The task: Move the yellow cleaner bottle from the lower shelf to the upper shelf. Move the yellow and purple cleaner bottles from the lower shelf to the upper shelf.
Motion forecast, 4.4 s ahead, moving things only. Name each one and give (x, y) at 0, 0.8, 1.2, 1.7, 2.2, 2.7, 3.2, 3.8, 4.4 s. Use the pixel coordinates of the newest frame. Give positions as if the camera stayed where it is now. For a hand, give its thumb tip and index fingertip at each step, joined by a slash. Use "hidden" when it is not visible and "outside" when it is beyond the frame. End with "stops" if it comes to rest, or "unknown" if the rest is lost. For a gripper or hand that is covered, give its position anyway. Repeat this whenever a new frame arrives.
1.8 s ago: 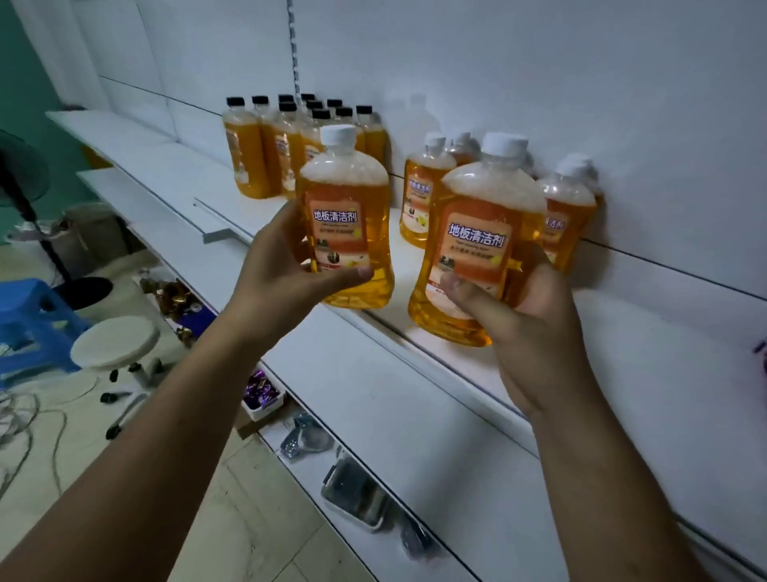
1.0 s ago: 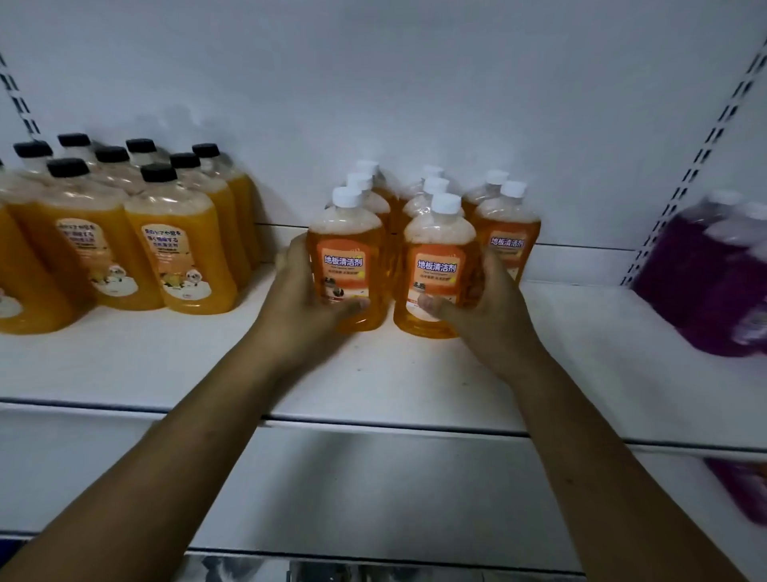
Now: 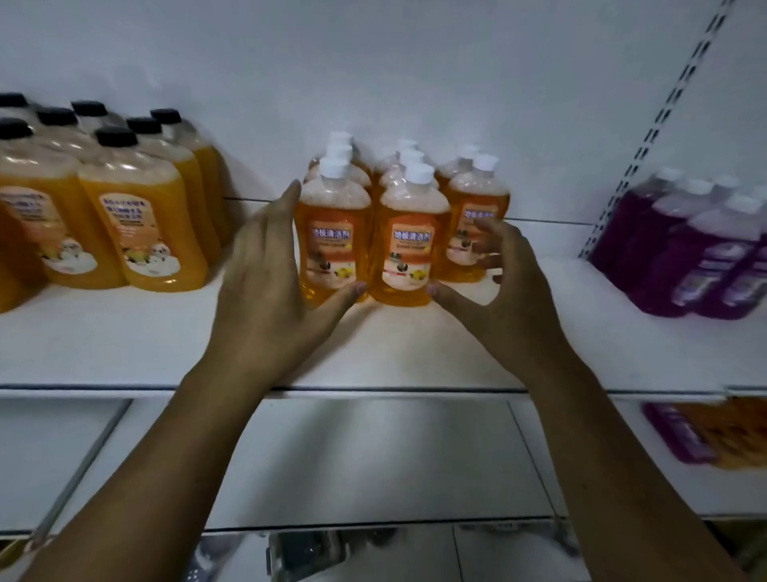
left hand: (370, 276)/(297, 186) outside outside outside outside outside outside outside outside
right hand: (428, 286)/(475, 221) outside outside outside outside outside outside outside outside

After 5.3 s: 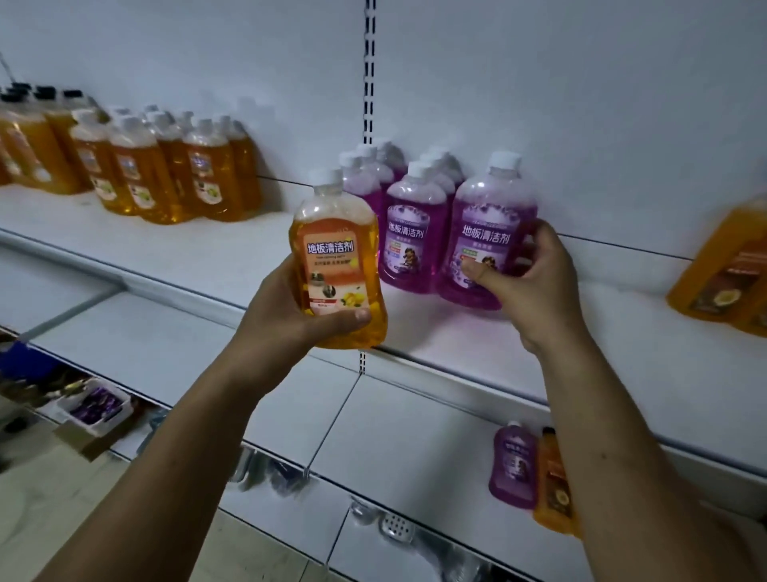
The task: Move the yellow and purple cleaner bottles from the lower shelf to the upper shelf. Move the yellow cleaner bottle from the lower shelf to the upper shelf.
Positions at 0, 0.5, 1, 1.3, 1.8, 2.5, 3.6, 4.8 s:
yellow cleaner bottle with white cap: (338, 266) (340, 262) (310, 255) (228, 262) (116, 242) (159, 176) (175, 180) hidden
purple cleaner bottle: (488, 238) (477, 248) (477, 270) stops
left hand: (369, 312)/(345, 258) (357, 302)/(346, 255) (328, 292)/(309, 234) (252, 296)/(221, 239) (96, 221)/(84, 193) (152, 165)/(145, 123) (172, 179)/(169, 112) (368, 490)/(395, 432)
right hand: (462, 265)/(499, 227) (465, 267)/(507, 216) (473, 250)/(517, 211) (336, 271)/(353, 232) (176, 266)/(196, 225) (171, 258)/(191, 240) (172, 258)/(191, 240) (489, 578)/(525, 509)

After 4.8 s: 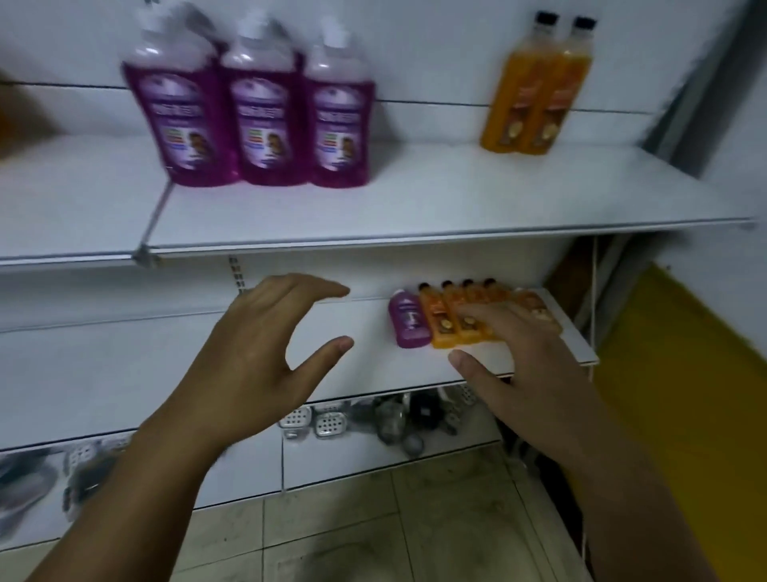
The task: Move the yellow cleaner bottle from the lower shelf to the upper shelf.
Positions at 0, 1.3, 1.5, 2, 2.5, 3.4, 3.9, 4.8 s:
slim orange bottle with black cap: (437, 317) (437, 317) (444, 312) (440, 331) (435, 331) (427, 333) (427, 365) (494, 70)
slim orange bottle with black cap: (477, 306) (477, 306) (477, 306) (483, 312) (484, 326) (490, 320) (486, 336) (603, 78)
left hand: (347, 339)/(345, 292) (472, 344)/(464, 321) (476, 323)/(475, 314) (481, 348)/(451, 348) (473, 330)/(452, 335) (476, 339)/(457, 336) (500, 349)/(466, 339) (627, 63)/(576, 35)
right hand: (451, 350)/(455, 302) (496, 332)/(500, 319) (489, 330)/(495, 315) (498, 354)/(500, 322) (493, 344)/(505, 334) (519, 340)/(499, 325) (535, 347)/(514, 325) (679, 82)/(685, 48)

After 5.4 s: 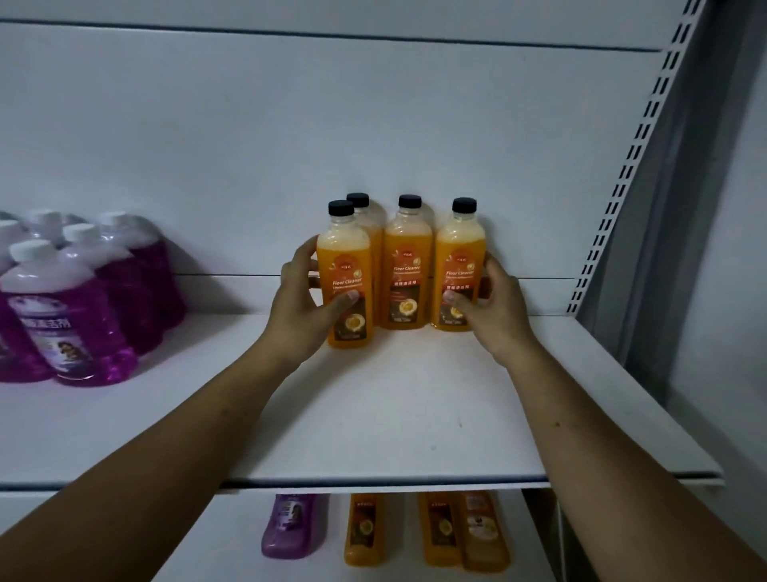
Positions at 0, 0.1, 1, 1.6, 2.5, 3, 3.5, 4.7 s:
slim orange bottle with black cap: (366, 526) (366, 526) (366, 526) (366, 526) (366, 526) (371, 541) outside (401, 264)
slim orange bottle with black cap: (440, 526) (440, 526) (440, 526) (440, 526) (440, 526) (433, 542) outside (507, 277)
left hand: (356, 291)/(325, 237) (359, 291)/(330, 236) (366, 314)/(327, 241) (335, 515)/(311, 421) outside/(367, 541) (384, 564)/(348, 543) outside (426, 300)/(402, 205)
right hand: (441, 289)/(466, 252) (444, 290)/(469, 250) (449, 299)/(487, 262) (423, 547)/(435, 453) outside/(434, 554) (424, 573)/(455, 561) outside (483, 315)/(518, 261)

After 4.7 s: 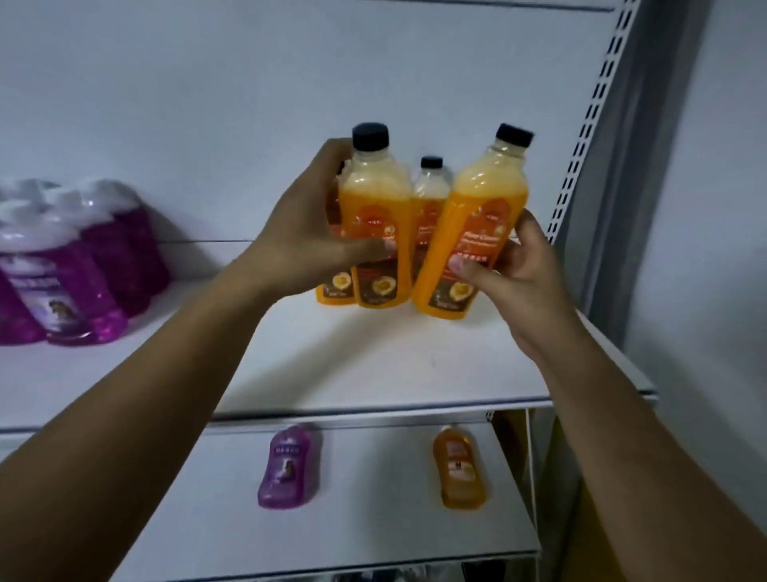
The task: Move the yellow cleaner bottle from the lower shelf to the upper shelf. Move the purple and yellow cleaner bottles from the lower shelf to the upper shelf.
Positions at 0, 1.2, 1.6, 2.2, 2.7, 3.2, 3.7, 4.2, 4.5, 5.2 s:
slim orange bottle with black cap: (376, 222) (387, 254) stops
slim orange bottle with black cap: (472, 228) (435, 240) (437, 241) (434, 241) (437, 259) stops
purple cleaner bottle: (285, 468) (285, 468) (285, 468) (285, 468) (285, 468) (285, 468) (288, 460) (304, 472) (303, 476) (301, 507)
yellow cleaner bottle with white cap: (458, 468) (458, 468) (458, 468) (458, 468) (458, 468) (458, 468) (450, 460) (448, 465) (447, 461) (413, 501)
left hand: (395, 244)/(371, 157) (363, 245)/(311, 150) (373, 267)/(319, 204) (370, 265)/(320, 214) (367, 274)/(330, 246) (348, 482)/(342, 433) (311, 494)/(275, 464) (322, 516)/(285, 474) (326, 493)/(283, 474) (318, 520)/(305, 520)
right hand: (448, 256)/(480, 210) (417, 284)/(450, 220) (403, 282)/(451, 217) (399, 278)/(450, 216) (417, 267)/(478, 216) (445, 461)/(459, 419) (420, 492)/(457, 456) (430, 509)/(459, 483) (431, 456)/(457, 451) (392, 501)/(414, 499)

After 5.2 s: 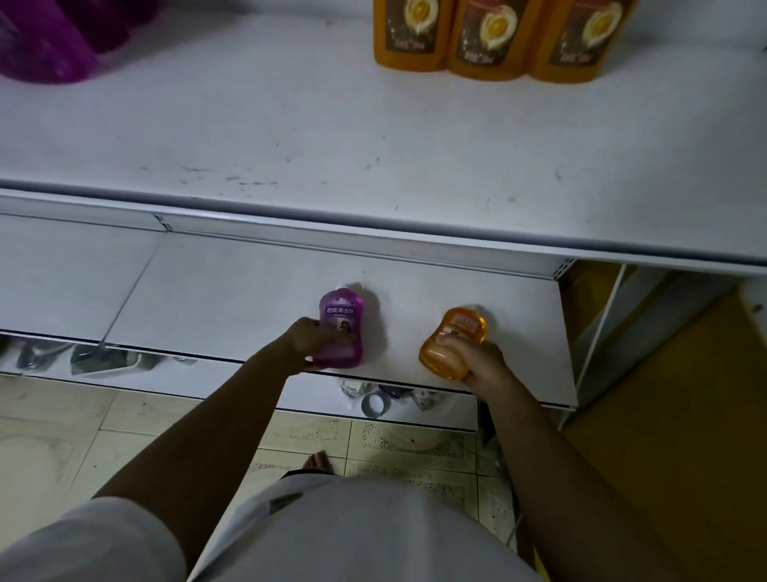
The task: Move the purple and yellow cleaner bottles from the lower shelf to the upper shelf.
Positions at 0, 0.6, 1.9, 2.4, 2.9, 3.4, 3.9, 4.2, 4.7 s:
purple cleaner bottle: (339, 326) (182, 382) outside outside outside outside hidden hidden hidden
yellow cleaner bottle with white cap: (454, 343) (299, 365) outside outside outside outside outside outside outside
left hand: (354, 341)/(342, 337) (210, 408)/(193, 362) outside outside outside outside outside outside outside
right hand: (433, 339)/(454, 341) (281, 380)/(292, 342) outside outside outside outside outside outside outside

